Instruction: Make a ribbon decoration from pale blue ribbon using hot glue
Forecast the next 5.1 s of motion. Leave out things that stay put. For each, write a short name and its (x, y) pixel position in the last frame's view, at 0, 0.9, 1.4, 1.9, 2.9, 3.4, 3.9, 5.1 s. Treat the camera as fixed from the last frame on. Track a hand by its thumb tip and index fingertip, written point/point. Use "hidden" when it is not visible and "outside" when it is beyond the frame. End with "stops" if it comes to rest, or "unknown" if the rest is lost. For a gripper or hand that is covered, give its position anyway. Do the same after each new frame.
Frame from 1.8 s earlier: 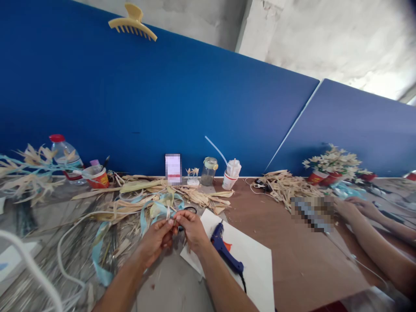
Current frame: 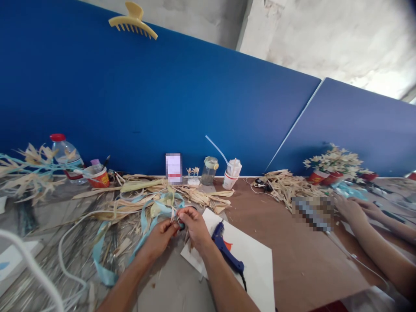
blue hot glue gun: (223, 248) (223, 248) (223, 248) (223, 248) (223, 248) (223, 248) (223, 248) (248, 220)
ribbon-wrapped stem with husk flower: (175, 218) (178, 218) (178, 218) (177, 218) (174, 218) (179, 218) (176, 227) (179, 224)
left hand: (181, 223)/(176, 233) (179, 221)/(179, 223) (179, 221)/(178, 223) (178, 220)/(178, 222) (176, 219)/(174, 225) (169, 215)/(166, 221) (163, 215)/(159, 221) (165, 215)/(162, 221)
right hand: (179, 214)/(179, 216) (180, 215)/(180, 215) (180, 215)/(178, 218) (181, 214)/(179, 217) (177, 217)/(174, 216) (189, 205)/(187, 202) (230, 236)/(226, 232) (240, 226)/(239, 229)

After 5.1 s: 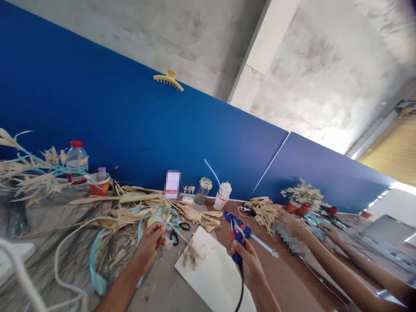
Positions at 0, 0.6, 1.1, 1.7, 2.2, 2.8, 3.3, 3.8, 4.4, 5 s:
blue hot glue gun: (238, 234) (194, 220) (193, 225) (190, 228) (189, 228) (188, 229) (187, 229) (186, 229) (186, 229) (181, 231)
ribbon-wrapped stem with husk flower: (179, 235) (174, 227) (173, 227) (171, 225) (170, 226) (169, 226) (169, 226) (168, 226) stops
right hand: (232, 239)/(230, 243) (193, 225)/(186, 224) (192, 231)/(188, 236) (188, 235)/(187, 236) unknown

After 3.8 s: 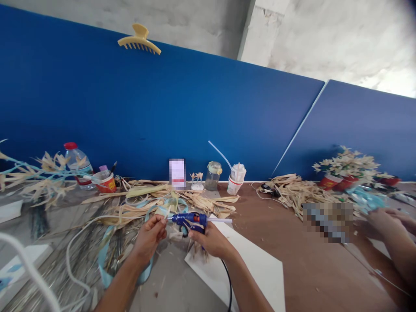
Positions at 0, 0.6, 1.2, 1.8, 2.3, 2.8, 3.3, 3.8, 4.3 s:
blue hot glue gun: (192, 222) (192, 222) (187, 224) (188, 223) (191, 221) (190, 223) (190, 224) (197, 219) (206, 230)
right hand: (188, 233)/(184, 227) (188, 232)/(185, 230) (184, 235)/(181, 233) (185, 234)/(182, 230) (186, 230)/(185, 230) (186, 232)/(184, 232) (186, 233)/(184, 229) (193, 227)/(194, 222) (206, 239)/(207, 236)

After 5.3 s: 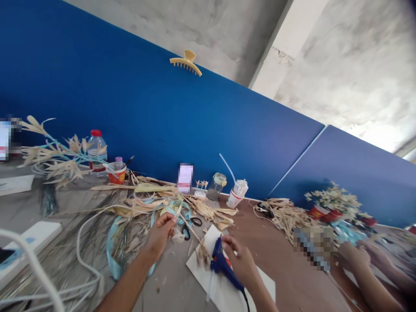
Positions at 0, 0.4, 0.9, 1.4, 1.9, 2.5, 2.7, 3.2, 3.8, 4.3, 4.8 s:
left hand: (178, 218)/(173, 224) (183, 220)/(178, 227) (188, 225)/(183, 231) (188, 225)/(183, 235) (189, 226)/(184, 234) (190, 226)/(182, 235) (190, 228)/(182, 236) (191, 227)/(185, 238) (186, 223)/(180, 231) (188, 224)/(185, 231) (190, 227)/(188, 232)
right hand: (223, 244)/(219, 240) (189, 225)/(185, 221) (191, 225)/(187, 226) (192, 225)/(189, 226) (193, 226)/(189, 227) (193, 228)/(189, 228) (193, 228)/(189, 229) (191, 227)/(190, 228) (190, 225)/(189, 227) stops

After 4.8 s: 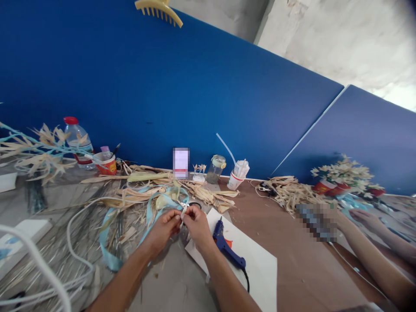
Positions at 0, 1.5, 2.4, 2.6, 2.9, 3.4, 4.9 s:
left hand: (184, 215)/(183, 219) (182, 212)/(177, 222) (185, 214)/(182, 214) (184, 213)/(181, 216) (182, 211)/(179, 219) (180, 211)/(175, 218) (178, 210)/(174, 214)
right hand: (183, 215)/(185, 216) (181, 215)/(181, 215) (184, 212)/(185, 215) (182, 213)/(183, 213) (180, 215)/(180, 214) (180, 215)/(181, 209) (186, 210)/(188, 207)

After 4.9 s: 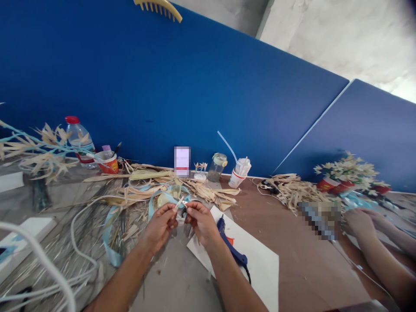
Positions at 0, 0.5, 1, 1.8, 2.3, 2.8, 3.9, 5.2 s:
left hand: (180, 208)/(176, 212) (182, 213)/(178, 218) (185, 211)/(179, 218) (182, 208)/(180, 215) (186, 213)/(182, 219) (187, 214)/(183, 220) (186, 214)/(186, 219) (182, 212)/(181, 215)
right hand: (188, 208)/(189, 205) (181, 214)/(182, 212) (182, 213)/(181, 214) (186, 209)/(184, 202) (189, 206)/(189, 211) stops

